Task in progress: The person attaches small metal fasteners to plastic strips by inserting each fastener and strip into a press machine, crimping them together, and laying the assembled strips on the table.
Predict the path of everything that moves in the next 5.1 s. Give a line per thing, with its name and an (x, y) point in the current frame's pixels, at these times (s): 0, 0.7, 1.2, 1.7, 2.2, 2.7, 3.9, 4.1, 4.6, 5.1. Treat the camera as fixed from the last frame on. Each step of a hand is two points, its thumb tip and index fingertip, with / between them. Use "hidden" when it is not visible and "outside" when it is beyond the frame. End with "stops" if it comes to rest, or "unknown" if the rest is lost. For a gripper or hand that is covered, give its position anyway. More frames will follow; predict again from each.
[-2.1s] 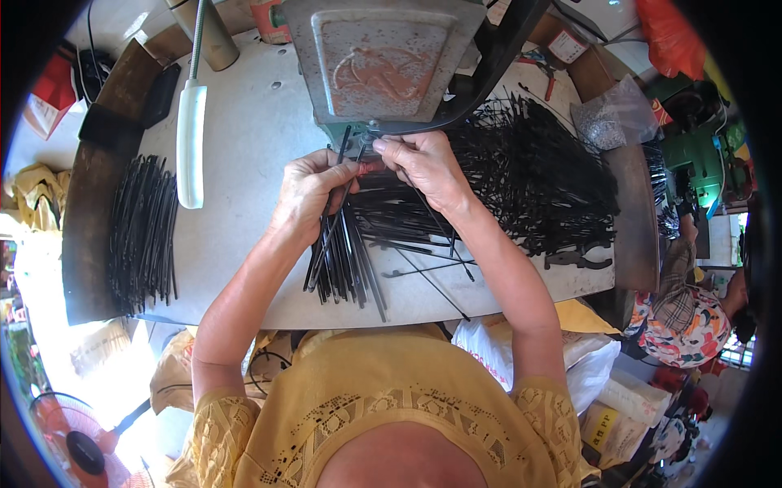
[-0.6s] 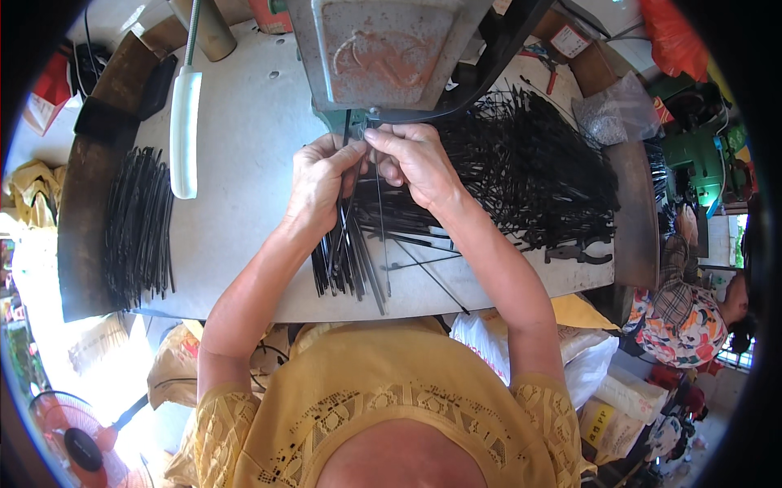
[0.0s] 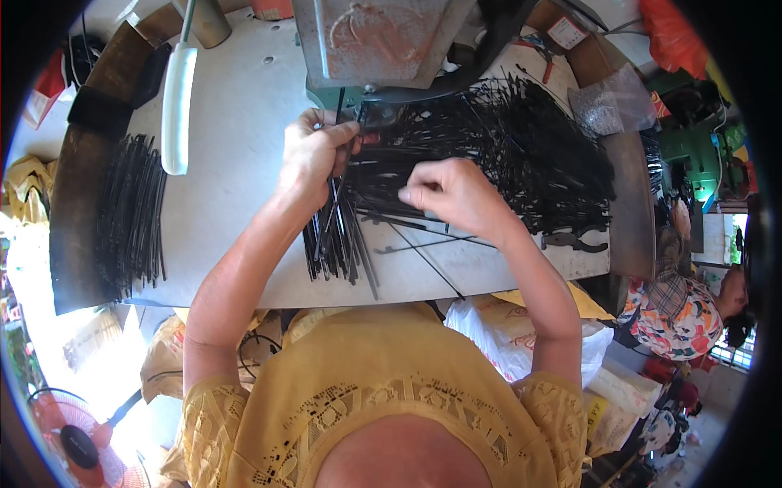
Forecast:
black hinged strip assembly: (334, 181) (187, 207) (179, 213) (172, 219) stops
long thin black rod: (346, 195) (203, 222) (193, 224) (184, 227) stops
short black strip: hidden (453, 189) (454, 195) (460, 206) stops
short black channel strip: hidden hidden hidden hidden hidden (337, 122) (341, 121) (342, 120) (352, 115) (405, 134)
left hand: (356, 125)/(343, 125) (209, 172)/(206, 174) (227, 158)/(221, 140) (374, 172)/(383, 164) (366, 159)/(367, 150) (334, 132)/(337, 122) (336, 134)/(342, 119) (338, 133)/(344, 118) (334, 141)/(346, 118) (369, 132)/(370, 140)
right hand: (406, 197)/(418, 200) (433, 247)/(439, 239) (455, 261)/(449, 255) (471, 133)/(470, 125) (470, 124)/(458, 107) (384, 130)/(383, 132) (409, 103)/(403, 101) (410, 102)/(404, 102) (407, 102)/(399, 101) (419, 125)/(414, 126)

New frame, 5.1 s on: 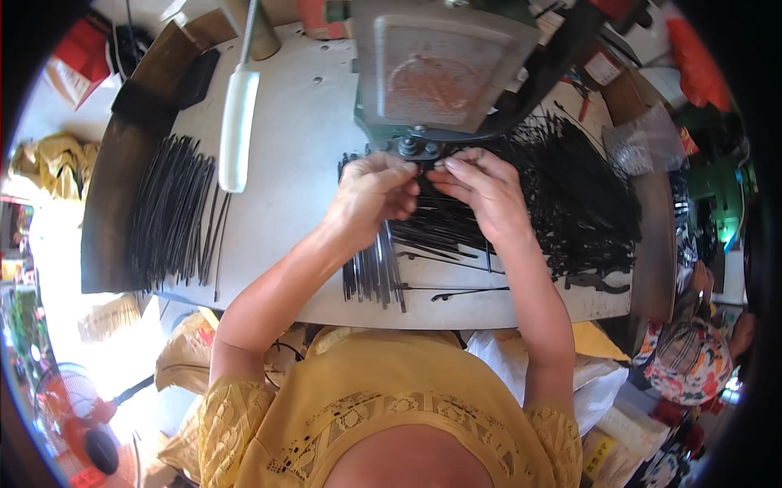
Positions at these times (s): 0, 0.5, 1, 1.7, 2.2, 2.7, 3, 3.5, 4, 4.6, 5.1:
short black channel strip: (442, 168) (468, 200) (462, 204) (440, 183) (440, 183) (403, 172) (428, 172) (426, 142) (429, 140) (427, 188) (380, 205)
long black channel strip: (389, 195) (412, 222) (295, 185) (353, 171) (339, 179) (359, 231) (378, 207) (391, 140) (394, 139) (399, 166) (362, 212)
left hand: (409, 164)/(410, 172) (429, 211)/(431, 218) (299, 174)/(297, 173) (382, 158)/(385, 150) (375, 160)/(382, 147) (375, 205)/(374, 216) (389, 215)/(375, 223) (387, 148)/(394, 167) (375, 132)/(384, 145) (381, 139)/(384, 146) (393, 173)/(388, 168)
right hand: (457, 161)/(451, 161) (462, 181)/(459, 185) (449, 172)/(450, 193) (423, 152)/(428, 174) (421, 152)/(427, 172) (389, 162)/(385, 174) (422, 168)/(411, 173) (460, 131)/(448, 130) (458, 134)/(446, 132) (558, 231)/(559, 219) (564, 191)/(563, 183)

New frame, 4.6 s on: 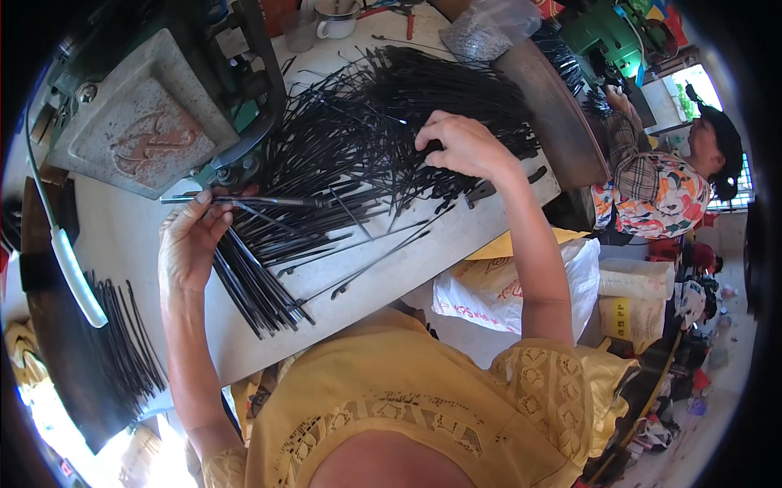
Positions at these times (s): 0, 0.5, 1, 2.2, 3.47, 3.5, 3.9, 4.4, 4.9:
short black channel strip: (269, 201) (237, 244) (232, 254) (232, 243) (229, 246) (231, 244) (239, 241) (237, 238) (239, 230)
long black channel strip: (232, 199) (212, 267) (206, 270) (199, 273) (197, 274) (198, 273) (206, 272) (204, 272) (208, 267)
long thin black rod: hidden hidden hidden (302, 226) (286, 245) (283, 247) (282, 253) (276, 256) (256, 255)
left hand: (202, 187)/(210, 190) (231, 209)/(225, 207) (217, 211)/(225, 215) (223, 207)/(221, 186) (226, 214)/(225, 221) (227, 213)/(227, 220) (231, 213)/(233, 218) (229, 212)/(232, 217) (229, 198)/(230, 203)
right hand: (434, 157)/(430, 145) (413, 117)/(408, 110) (364, 149)/(348, 141) (240, 171)/(244, 185) (244, 182)/(248, 193) (242, 182)/(246, 194) (244, 186)/(248, 196) (241, 185)/(246, 195) (231, 177)/(235, 190)

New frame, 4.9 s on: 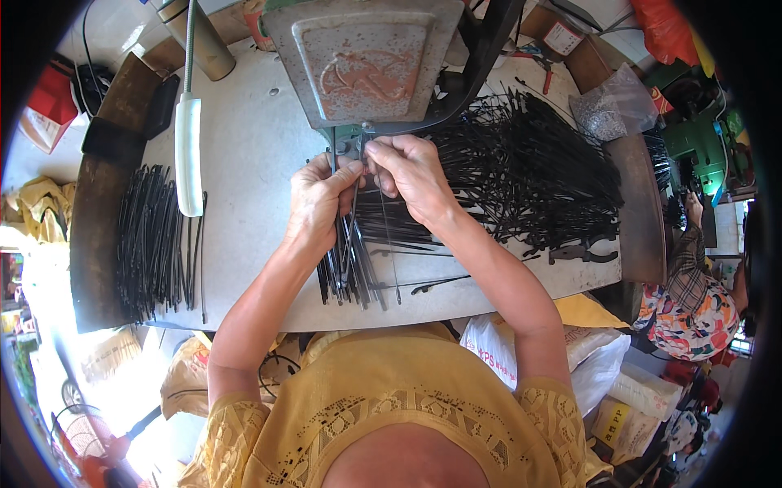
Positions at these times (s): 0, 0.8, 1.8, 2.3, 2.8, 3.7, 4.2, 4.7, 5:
long black channel strip: (336, 213) (334, 214) (201, 233) (193, 250) (193, 250) hidden hidden hidden hidden
long thin black rod: (386, 223) (377, 222) (210, 244) (201, 254) stops
short black channel strip: hidden hidden hidden hidden hidden (344, 149) (321, 165) (344, 151) (346, 150)
left hand: (359, 163)/(358, 168) (360, 160)/(356, 165) (218, 209)/(211, 211) (368, 221)/(377, 215) (385, 212)/(396, 200) (338, 159)/(339, 148) (333, 171)/(336, 163) (340, 160)/(344, 144) (342, 160)/(347, 144)
right hand: (370, 146)/(368, 158) (368, 145)/(368, 164) (489, 140)/(485, 146) (423, 155)/(420, 145) (424, 151)/(425, 156) (382, 159)/(379, 162) (387, 148)/(384, 150) (382, 147)/(382, 151) (379, 147)/(382, 152)

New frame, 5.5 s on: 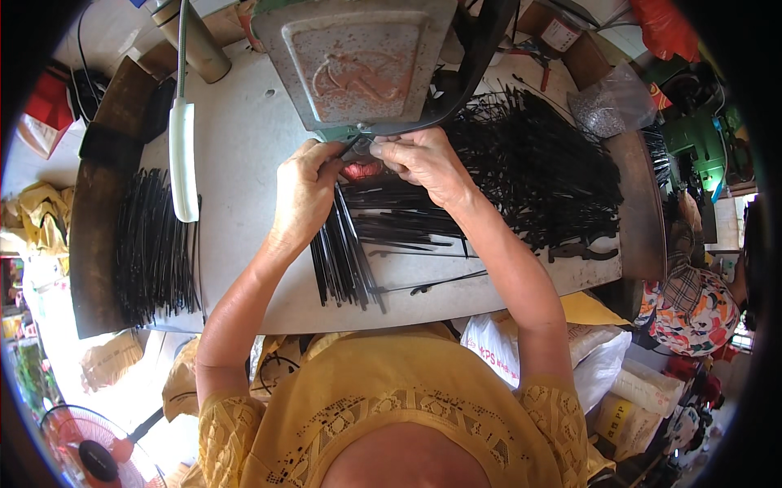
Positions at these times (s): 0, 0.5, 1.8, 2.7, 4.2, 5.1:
short black channel strip: (342, 151) (366, 157) (414, 142) (437, 135) (424, 152) (383, 133)
long black channel strip: hidden hidden (301, 194) (311, 182) (298, 188) (344, 140)
left hand: (338, 163)/(342, 149) (363, 183)/(361, 170) (312, 174)/(313, 172) (331, 166)/(333, 147) (304, 187)/(309, 199) (346, 151)/(356, 167)
right hand: (375, 149)/(380, 154) (365, 151)/(366, 166) (413, 137)/(408, 142) (402, 130)/(398, 123) (404, 159)/(407, 162) (419, 123)/(404, 121)

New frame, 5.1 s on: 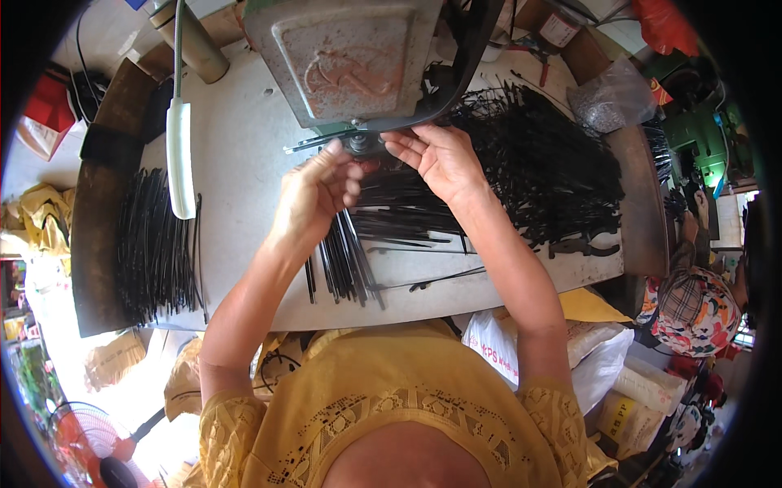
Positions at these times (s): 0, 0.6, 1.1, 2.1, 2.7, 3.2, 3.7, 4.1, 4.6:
short black channel strip: (381, 129) (377, 131) (403, 155) (339, 205) (336, 206) (340, 203) (348, 201) stops
long black channel strip: (342, 137) (340, 142) (360, 150) (319, 214) (319, 213) (322, 214) (330, 210) (337, 208) (336, 208)
long thin black rod: hidden hidden (502, 154) (429, 213) (434, 214) (428, 215) (396, 226) (382, 223) (365, 219)
left hand: (344, 147)/(354, 163) (330, 135)/(344, 146) (332, 139)/(342, 154) (345, 170)/(344, 156) (342, 170)/(346, 153) (346, 167)/(348, 157) (350, 161)/(350, 171) (354, 158)/(351, 162) (354, 156)/(340, 152)
right hand: (416, 119)/(402, 117) (411, 121)/(400, 125) (511, 148)/(507, 145) (374, 142)/(373, 151) (374, 139)/(371, 152) (368, 140)/(371, 155) (368, 146)/(366, 160) stops

